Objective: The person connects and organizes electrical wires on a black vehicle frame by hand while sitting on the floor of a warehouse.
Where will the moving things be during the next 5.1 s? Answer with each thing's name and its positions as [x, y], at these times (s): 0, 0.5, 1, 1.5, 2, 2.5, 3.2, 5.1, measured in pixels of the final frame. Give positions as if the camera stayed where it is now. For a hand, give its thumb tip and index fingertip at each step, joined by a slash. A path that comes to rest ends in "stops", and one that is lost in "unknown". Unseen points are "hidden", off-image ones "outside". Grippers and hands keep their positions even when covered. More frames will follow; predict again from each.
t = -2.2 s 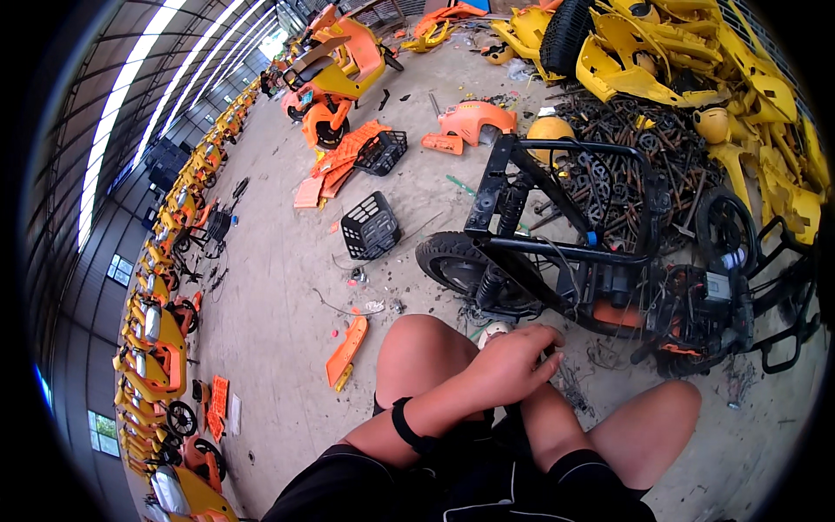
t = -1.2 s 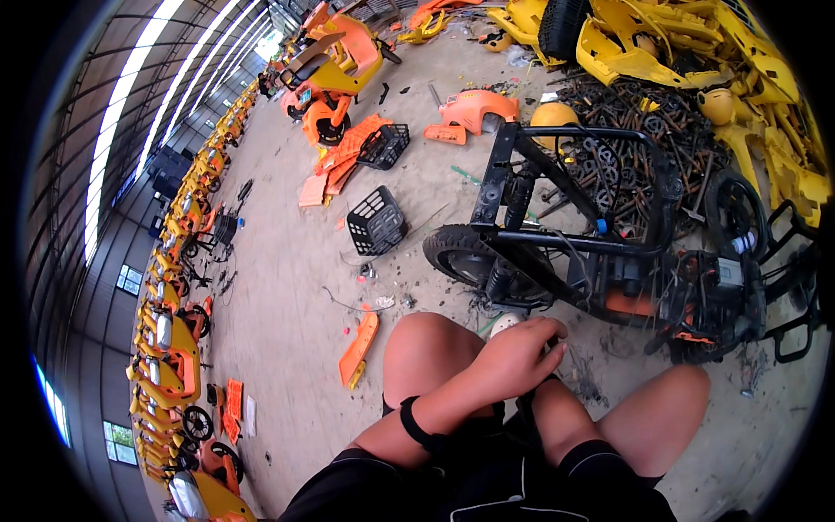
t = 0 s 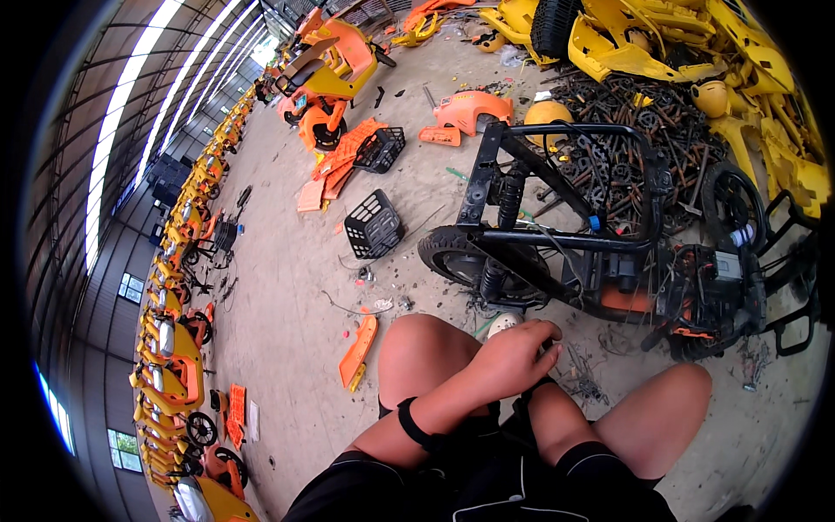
left hand: [559, 350]/[556, 337] [565, 354]/[563, 341] [573, 355]/[570, 342] [574, 357]/[572, 345] [573, 358]/[569, 345] [569, 356]/[565, 344] [569, 360]/[567, 347] [553, 357]/[550, 346]

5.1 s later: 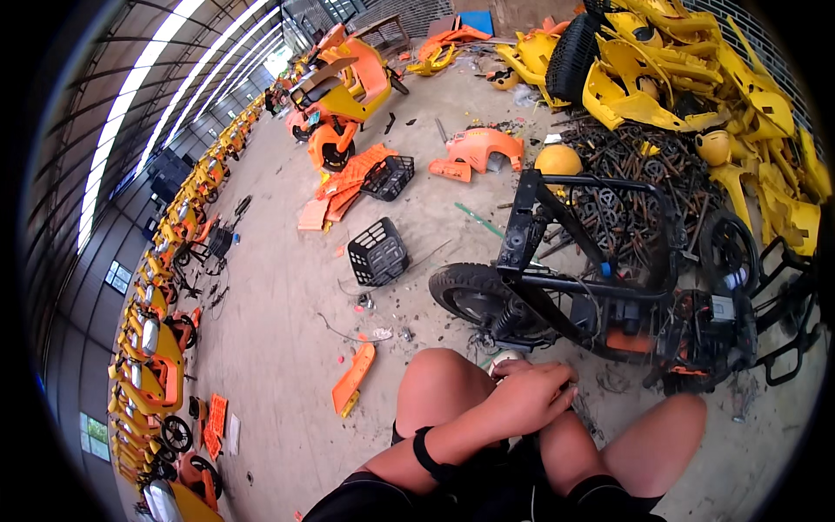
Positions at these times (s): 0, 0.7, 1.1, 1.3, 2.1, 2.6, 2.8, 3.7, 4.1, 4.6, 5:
short pink plastic tie: hidden hidden hidden hidden hidden hidden hidden hidden hidden [603, 410] [645, 384]
left hand: [572, 392]/[569, 381] [577, 399]/[575, 387] [576, 400]/[573, 389] [576, 402]/[576, 392] [586, 406]/[584, 393] [595, 407]/[593, 393] [594, 408]/[593, 394] [598, 415]/[597, 400] [600, 405]/[598, 393] [570, 339]/[575, 337] [609, 370]/[613, 363]

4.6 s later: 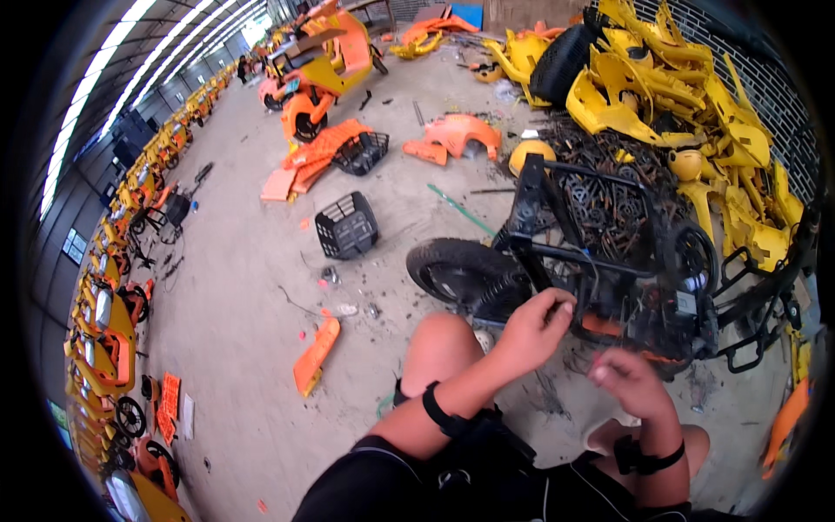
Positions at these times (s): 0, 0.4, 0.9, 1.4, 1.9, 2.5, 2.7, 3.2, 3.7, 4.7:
short pink plastic tie: [601, 373] [647, 342] [651, 321] [640, 325] [645, 325] [650, 324] [649, 325] [628, 311] [585, 337] [704, 499]
left hand: [571, 306]/[573, 306] [605, 337]/[604, 333] [613, 333]/[602, 303] [610, 350]/[595, 304] [605, 356]/[601, 302] [596, 354]/[603, 304] [597, 354]/[603, 303] [595, 321]/[595, 304] [577, 311]/[581, 314] [552, 314]/[559, 307]
right hand: [594, 370]/[593, 376] [654, 343]/[635, 353] [665, 314]/[653, 320] [655, 318]/[642, 327] [661, 314]/[651, 322] [664, 313]/[654, 321] [664, 315]/[653, 322] [626, 322]/[615, 329] [593, 342]/[574, 349] [692, 507]/[688, 505]

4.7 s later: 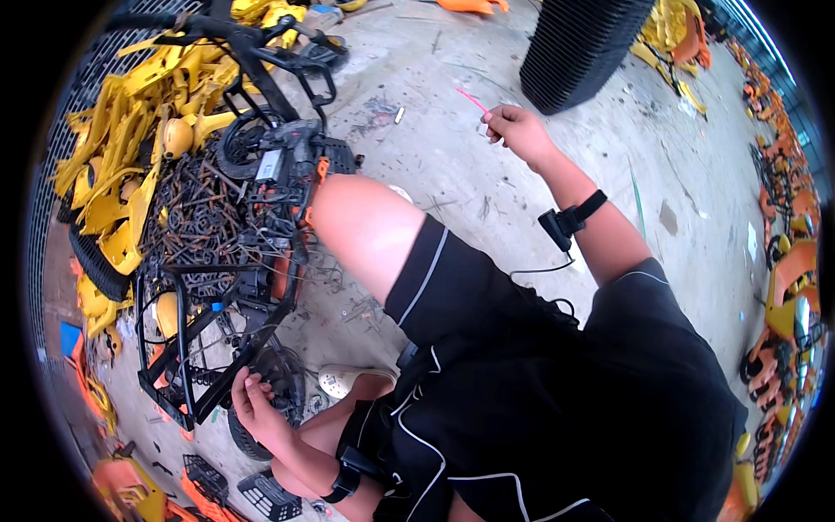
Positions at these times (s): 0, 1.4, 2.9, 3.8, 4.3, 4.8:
left hand: [247, 378]/[244, 366] [285, 367]/[281, 359] [296, 323]/[270, 315] [245, 360]/[246, 349] [226, 427]/[225, 413] [308, 345]/[290, 344]
right hand: [485, 118]/[483, 124] [267, 188]/[250, 175] [282, 276]/[288, 283] [239, 135]/[234, 141] [300, 75]/[292, 79] [232, 180]/[227, 192]

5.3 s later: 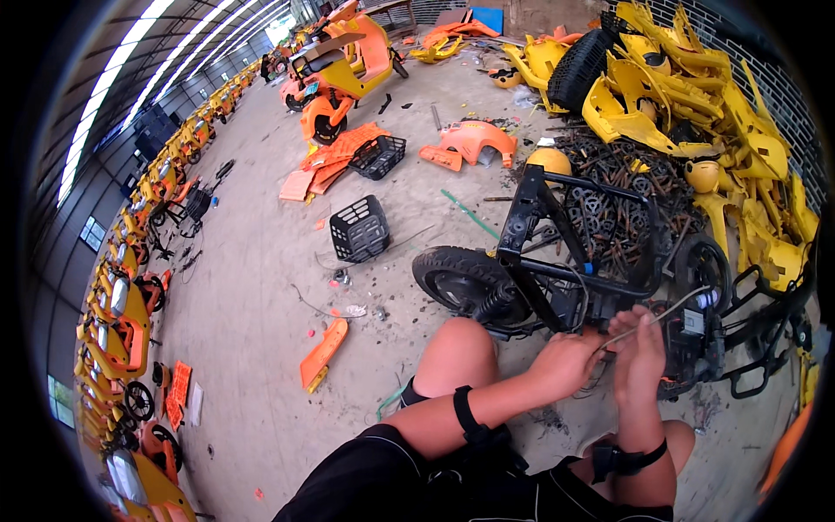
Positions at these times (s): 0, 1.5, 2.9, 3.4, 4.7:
long grey wire: [651, 321] [618, 325] [601, 319] [610, 320] [608, 315]
left hand: [599, 356]/[593, 349] [577, 352]/[575, 347] [566, 341]/[563, 339] [571, 344]/[568, 340] [576, 343]/[576, 340]
right hand: [648, 316]/[636, 309] [681, 328]/[668, 325] [655, 317]/[640, 336] [600, 343]/[596, 339] [591, 328]/[588, 326]

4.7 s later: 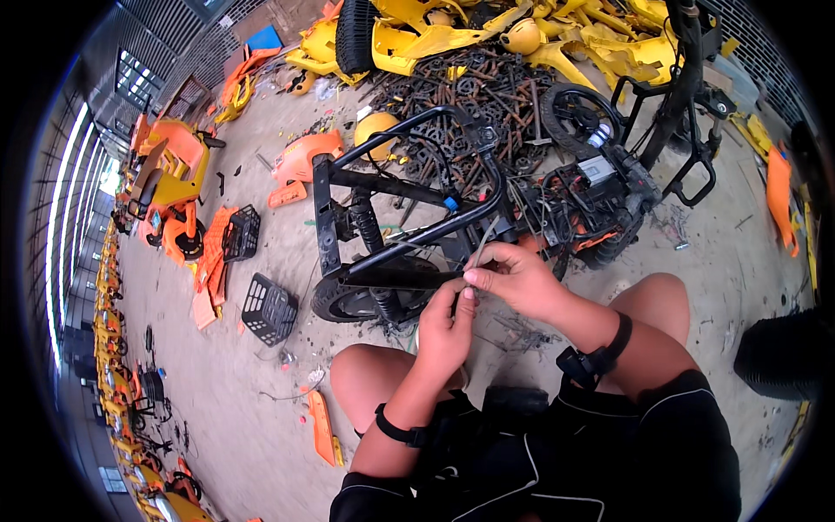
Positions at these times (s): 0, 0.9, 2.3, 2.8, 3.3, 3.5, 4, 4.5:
long grey wire: [481, 245] [469, 282] [456, 289] [462, 292] [466, 290] [469, 290] [476, 292] [475, 284]
left hand: [471, 293]/[471, 288] [460, 289]/[460, 275] [454, 296]/[450, 286] [461, 298]/[459, 288] [465, 295]/[459, 288] [468, 296]/[461, 289] [477, 298]/[468, 291] [473, 294]/[469, 280]
right hand: [471, 273]/[469, 271] [472, 293]/[471, 284] [462, 295]/[462, 288] [468, 296]/[468, 293] [469, 294]/[469, 291] [472, 294]/[471, 292] [477, 296]/[477, 301] [482, 291]/[482, 291]

